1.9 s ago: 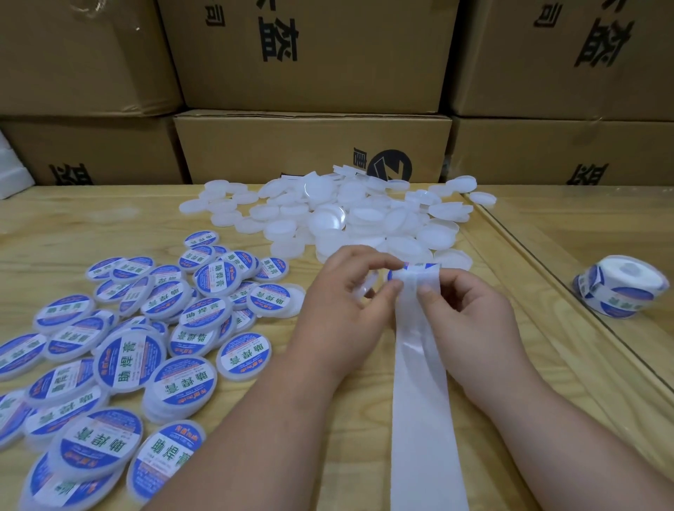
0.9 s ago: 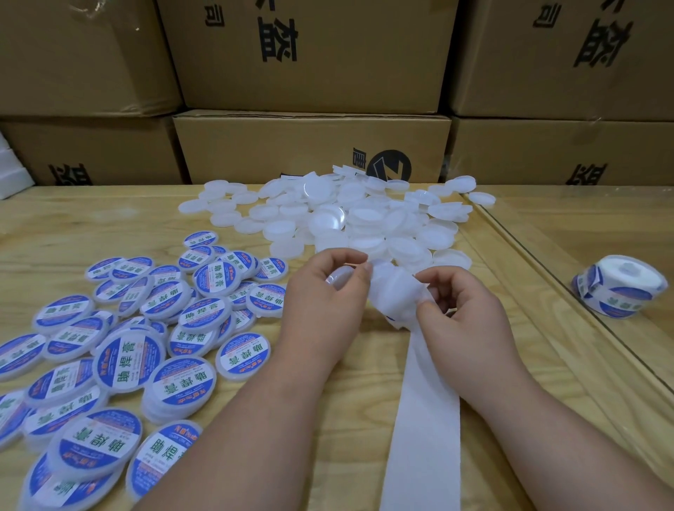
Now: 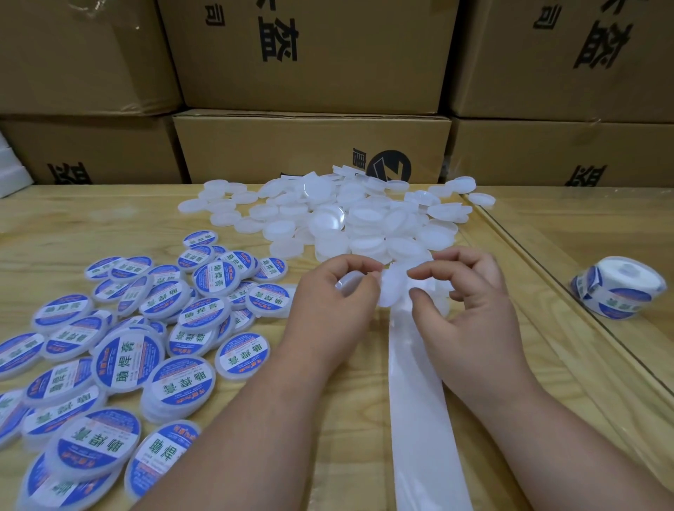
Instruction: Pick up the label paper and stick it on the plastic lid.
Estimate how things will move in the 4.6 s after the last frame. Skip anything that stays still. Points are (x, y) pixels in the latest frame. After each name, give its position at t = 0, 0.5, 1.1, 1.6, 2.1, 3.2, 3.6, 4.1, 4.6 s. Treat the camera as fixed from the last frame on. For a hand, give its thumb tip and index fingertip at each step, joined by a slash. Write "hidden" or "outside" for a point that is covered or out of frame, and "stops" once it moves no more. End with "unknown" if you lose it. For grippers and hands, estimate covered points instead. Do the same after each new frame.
translucent plastic lid: (349, 281) (346, 280) (354, 280) (372, 296) (373, 297) (348, 274) (302, 251) (254, 251) (263, 268)
round blue label sticker: (391, 286) (394, 279) (376, 303) (373, 300) (373, 298) (349, 274) (302, 251) (254, 250) (263, 266)
left hand: (376, 272)/(385, 267) (370, 261)/(382, 263) (340, 254)/(374, 253) (361, 294)/(403, 274) (365, 297)/(404, 273) (322, 238)/(346, 244) (317, 257)/(291, 230) (292, 234)/(294, 232) (301, 238)/(318, 231)
right hand: (412, 293)/(405, 279) (404, 297)/(408, 295) (390, 311)/(388, 318) (391, 305)/(386, 321) (392, 302)/(387, 320) (449, 289)/(449, 277) (445, 287)/(446, 276) (436, 292)/(433, 283) (409, 294)/(422, 291)

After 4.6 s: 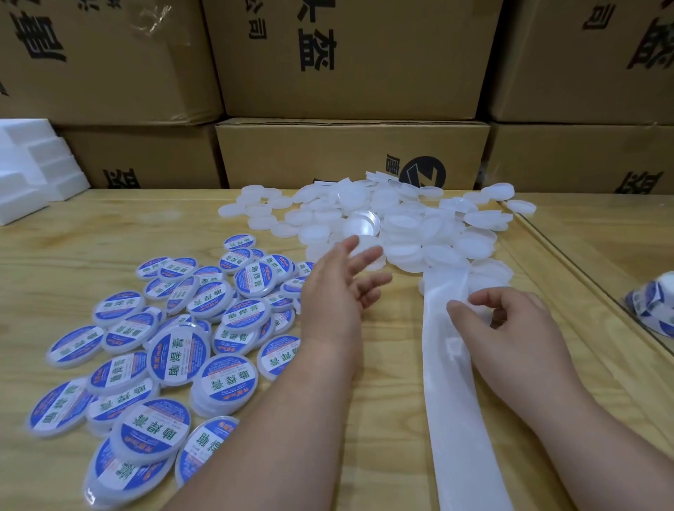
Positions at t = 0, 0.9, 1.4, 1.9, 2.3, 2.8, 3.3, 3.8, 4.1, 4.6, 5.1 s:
white label backing strip: (451, 390) (464, 402) (481, 401) (488, 412) (474, 412) (466, 412) (482, 406) (483, 404) (482, 406) (481, 414) (479, 405)
translucent plastic lid: (313, 273) (327, 304) stops
translucent plastic lid: hidden hidden hidden hidden hidden hidden (472, 321) (397, 276) (398, 272) (417, 293) (381, 277)
round blue label sticker: (313, 272) (328, 303) stops
round blue label sticker: hidden hidden hidden (449, 270) (426, 283) (431, 280) (527, 262) (470, 284) (453, 290) (451, 291) (423, 276)
left hand: (342, 244)/(358, 237) (455, 315)/(447, 286) (459, 325)/(452, 307) (439, 282)/(437, 263) (408, 266)/(391, 235) (398, 265)/(392, 250) (476, 353)/(470, 327) (387, 257)/(403, 266) (391, 249)/(414, 250) (442, 299)/(451, 275) (394, 276)/(415, 261)
right hand: (450, 303)/(463, 300) (469, 283)/(466, 311) (480, 281)/(480, 295) (447, 311)/(434, 285) (459, 340)/(448, 346) (443, 301)/(444, 314) (528, 282)/(517, 294) (479, 288)/(477, 298) (458, 291)/(459, 293) (447, 300)/(447, 297) (475, 305)/(474, 294)

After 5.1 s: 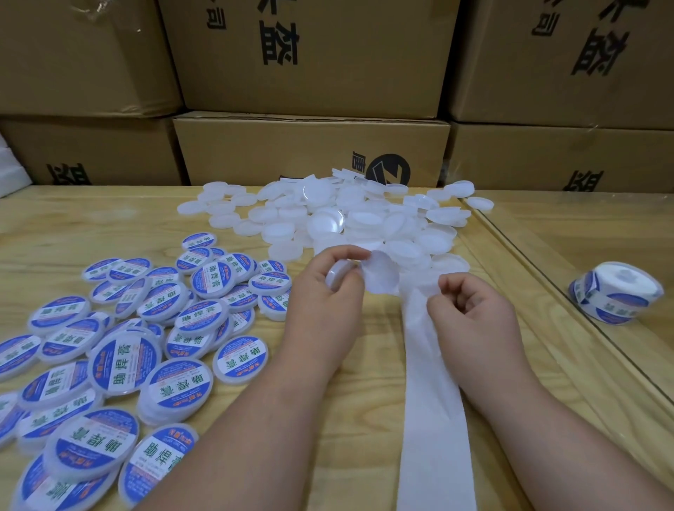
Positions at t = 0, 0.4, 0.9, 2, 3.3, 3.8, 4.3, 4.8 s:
white label backing strip: (433, 395) (400, 408) (400, 408) (400, 408) hidden hidden hidden hidden
translucent plastic lid: (339, 274) (355, 282) (354, 282) (374, 293) (355, 284) (381, 296) (380, 301) (318, 247)
round blue label sticker: (380, 272) (396, 288) (398, 283) (379, 293) (359, 285) (381, 296) (382, 302) (318, 246)
left hand: (353, 272)/(372, 257) (368, 286)/(390, 270) (375, 280)/(389, 271) (363, 298)/(396, 273) (369, 251)/(376, 259) (401, 277)/(399, 277) (395, 268)/(390, 276) (341, 247)/(338, 237)
right hand: (432, 299)/(429, 288) (430, 306)/(412, 307) (414, 296)/(414, 287) (394, 297)/(387, 305) (411, 299)/(405, 274) (401, 288)/(390, 304) (413, 286)/(392, 310) (408, 299)/(397, 296)

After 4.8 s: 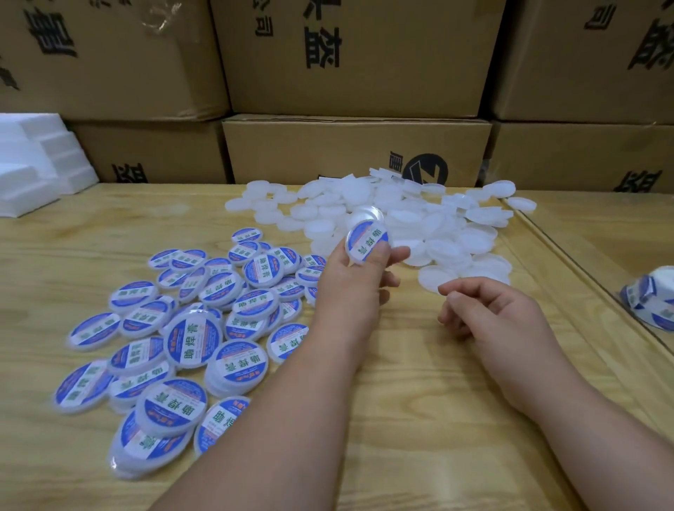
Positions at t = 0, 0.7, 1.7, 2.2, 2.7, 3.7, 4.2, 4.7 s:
roll of blue labels: (653, 298) (653, 298) (653, 298) outside outside (470, 294) (517, 290) (558, 284)
translucent plastic lid: (366, 241) (239, 276) (219, 291) stops
round blue label sticker: (366, 240) (238, 275) (218, 289) stops
left hand: (387, 242)/(382, 233) (253, 242)/(277, 238) (451, 324)/(454, 291) (451, 324)/(459, 304) (449, 321)/(457, 304) (469, 319)/(468, 260) (457, 309)/(457, 323) (482, 335)/(473, 340)
right hand: (451, 295)/(440, 292) (446, 300)/(436, 299) (476, 285)/(467, 285) (653, 313)/outside (651, 315)/outside (467, 309)/(470, 297) (486, 306)/(510, 291) (556, 303)/(560, 272)

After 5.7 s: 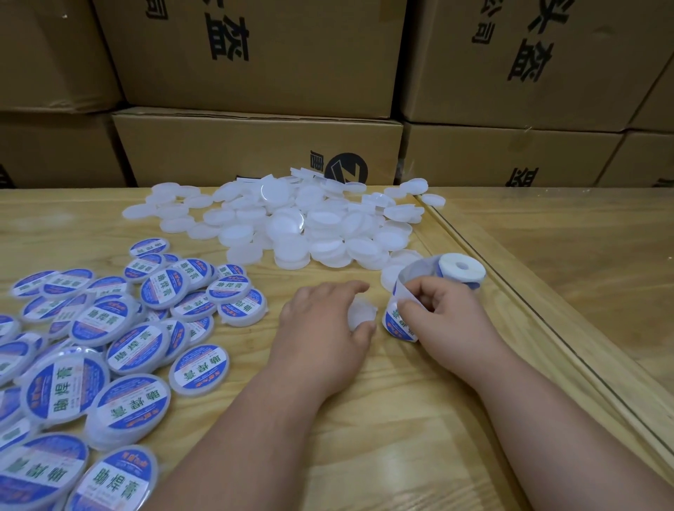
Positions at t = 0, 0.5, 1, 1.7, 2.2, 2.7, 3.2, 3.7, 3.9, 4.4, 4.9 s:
translucent plastic lid: (361, 314) (345, 292) (328, 294) (328, 294) (328, 294) (326, 295) (323, 294) (342, 287) (331, 283) (341, 294) (343, 296)
round blue label sticker: (398, 323) (387, 311) (380, 302) (378, 315) (368, 283) (366, 282) (379, 275) (398, 255) (385, 274) (344, 294) (344, 296)
left hand: (370, 318)/(365, 274) (370, 303)/(358, 262) (328, 290)/(340, 263) (374, 304)/(375, 295) (356, 278)/(355, 276) (355, 270)/(353, 273) (353, 285)/(350, 260) (349, 285)/(367, 263) (332, 269)/(348, 256) (328, 286)/(357, 269) (335, 300)/(365, 273)
right hand: (401, 304)/(394, 312) (391, 291)/(387, 291) (383, 294)/(378, 294) (377, 290)/(375, 308) (400, 277)/(393, 302) (382, 286)/(385, 294) (393, 282)/(396, 288) (411, 270)/(416, 283) (397, 286)/(412, 297) (360, 298)/(359, 309) (361, 297)/(355, 311)

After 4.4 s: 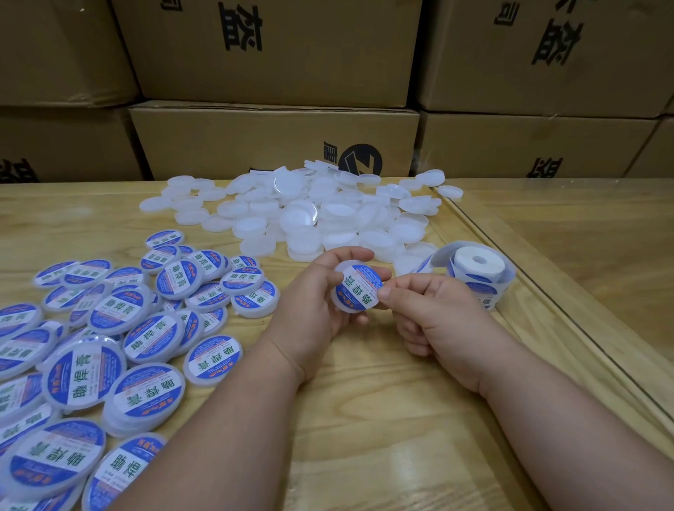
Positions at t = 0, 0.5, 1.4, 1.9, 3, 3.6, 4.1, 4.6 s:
roll of blue labels: (479, 274) (479, 274) (479, 274) (479, 274) (479, 274) (490, 257) (484, 268) (483, 285)
translucent plastic lid: (355, 287) (357, 288) (328, 261) (225, 255) (255, 290) stops
translucent plastic lid: hidden hidden hidden hidden hidden (368, 260) (363, 307) (370, 306)
round blue label sticker: (358, 287) (359, 288) (329, 260) (225, 253) (255, 288) stops
left hand: (342, 279)/(372, 261) (349, 293)/(381, 265) (324, 232)/(341, 253) (263, 233)/(264, 224) (392, 261)/(348, 212) (361, 274)/(362, 239) (379, 340)/(361, 300) (379, 318)/(365, 279)
right hand: (374, 290)/(374, 302) (376, 290)/(370, 304) (383, 285)/(371, 283) (385, 286)/(372, 283) (383, 292)/(371, 289) (451, 261)/(457, 274) (438, 282)/(447, 284) (446, 320)/(465, 337)

